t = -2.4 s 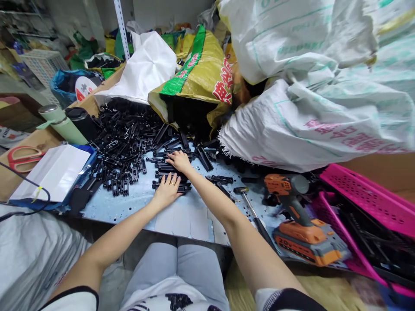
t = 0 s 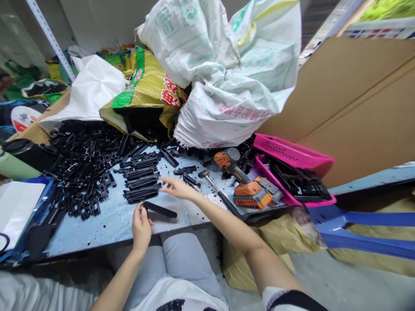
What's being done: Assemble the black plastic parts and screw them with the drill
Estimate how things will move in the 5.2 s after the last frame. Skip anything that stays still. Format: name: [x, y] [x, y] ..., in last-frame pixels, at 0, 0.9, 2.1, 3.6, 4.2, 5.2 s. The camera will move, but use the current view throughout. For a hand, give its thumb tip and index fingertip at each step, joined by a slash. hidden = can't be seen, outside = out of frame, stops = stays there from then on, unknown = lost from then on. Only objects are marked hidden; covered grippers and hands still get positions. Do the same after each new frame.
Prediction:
flat black plastic bar: [160, 210] [156, 216] stops
short black plastic link: [142, 207] [145, 229] hidden [145, 231] stops
black plastic forked arm: hidden hidden [175, 214] [187, 218] [187, 218] [176, 217]
left hand: [144, 209]/[143, 202] [143, 221]/[137, 213] [169, 221]/[165, 211] [147, 149]/[149, 147] [120, 219]/[121, 212] [122, 221]/[122, 213]
right hand: [160, 189]/[157, 177] [167, 159]/[164, 154] [172, 220]/[175, 213] [165, 152]/[164, 152] [123, 164]/[128, 162] [170, 221]/[166, 207]

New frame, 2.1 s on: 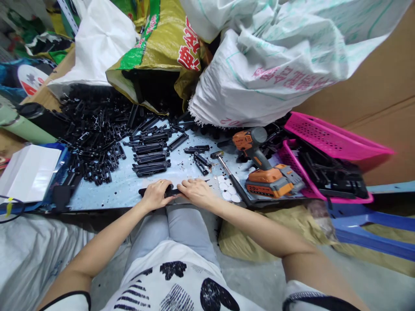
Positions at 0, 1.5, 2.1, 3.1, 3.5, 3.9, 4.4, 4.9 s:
black plastic forked arm: [182, 191] [193, 195] [193, 195] [182, 193] [190, 192] [185, 192] stops
left hand: [175, 197]/[172, 187] [157, 123]/[160, 121] [129, 189]/[130, 184] [131, 191]/[131, 185] [137, 190]/[136, 185] [138, 192]/[139, 187] [136, 190]/[140, 186] [144, 191]/[146, 184]
right hand: [178, 196]/[181, 190] [177, 127]/[175, 127] [133, 137]/[137, 136] [176, 197]/[173, 183] [177, 198]/[174, 185] [172, 185]/[168, 176] [150, 180]/[147, 163] [173, 181]/[171, 173]

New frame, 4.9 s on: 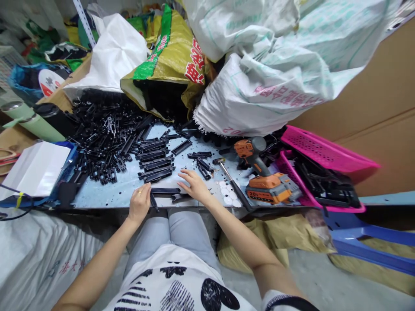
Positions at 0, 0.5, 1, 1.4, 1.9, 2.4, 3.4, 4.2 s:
right hand: [179, 183]/[176, 175] [188, 188]/[185, 180] [226, 161]/[234, 159] [208, 162]/[210, 158] [185, 167]/[184, 160] [183, 131]/[189, 133] [181, 129]/[188, 132] [166, 155]/[165, 151]

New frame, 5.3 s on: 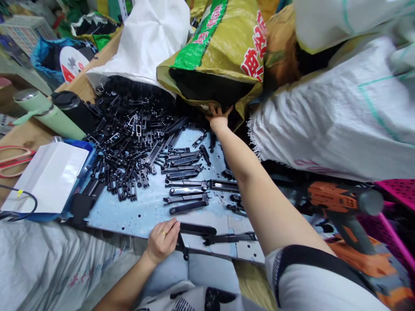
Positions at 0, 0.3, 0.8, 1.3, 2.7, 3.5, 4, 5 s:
orange and grey cordless drill: [353, 235] [353, 235] [353, 235] [353, 235] [353, 235] [353, 235] [353, 235] [340, 231]
flat black plastic bar: [197, 230] [197, 229] [199, 227] [198, 227] [193, 236] [198, 254] outside hidden
black plastic forked arm: [231, 238] [231, 238] [231, 238] [231, 238] [229, 248] [223, 260] outside hidden
left hand: [177, 229]/[182, 222] [177, 230]/[181, 223] [176, 231]/[181, 223] [177, 230]/[181, 223] [178, 235]/[180, 228] [204, 260]/[192, 248] outside [206, 184]/[192, 168]
right hand: [210, 119]/[207, 116] [225, 104]/[227, 102] [212, 110]/[216, 115] [211, 116]/[213, 117] [217, 238]/[210, 229] [224, 278]/[234, 254] outside/[209, 272] [317, 210]/[319, 208]

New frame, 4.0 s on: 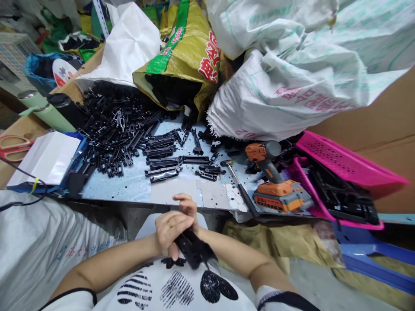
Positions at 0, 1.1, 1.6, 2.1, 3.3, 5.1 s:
orange and grey cordless drill: [272, 175] [270, 177] hidden hidden [168, 129] [194, 128]
left hand: [181, 256]/[191, 213] [177, 155]/[168, 147] [180, 155]/[171, 145] [183, 160]/[173, 148] [183, 162]/[173, 150] [172, 166]/[164, 154]
right hand: [185, 214]/[174, 200] [249, 160]/[253, 161] unknown

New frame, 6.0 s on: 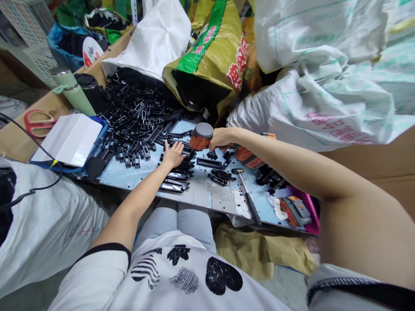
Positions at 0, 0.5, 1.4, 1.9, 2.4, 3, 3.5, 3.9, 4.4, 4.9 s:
orange and grey cordless drill: [224, 143] [222, 154] [219, 176] [276, 194] [284, 186] [283, 189] stops
left hand: [185, 154]/[185, 145] [189, 176]/[184, 163] [183, 192]/[182, 175] [185, 188]/[184, 183] [182, 188]/[181, 183] [156, 182]/[155, 179] [159, 182]/[155, 180] [158, 182]/[156, 177] [157, 181]/[155, 175] [160, 200]/[156, 192]

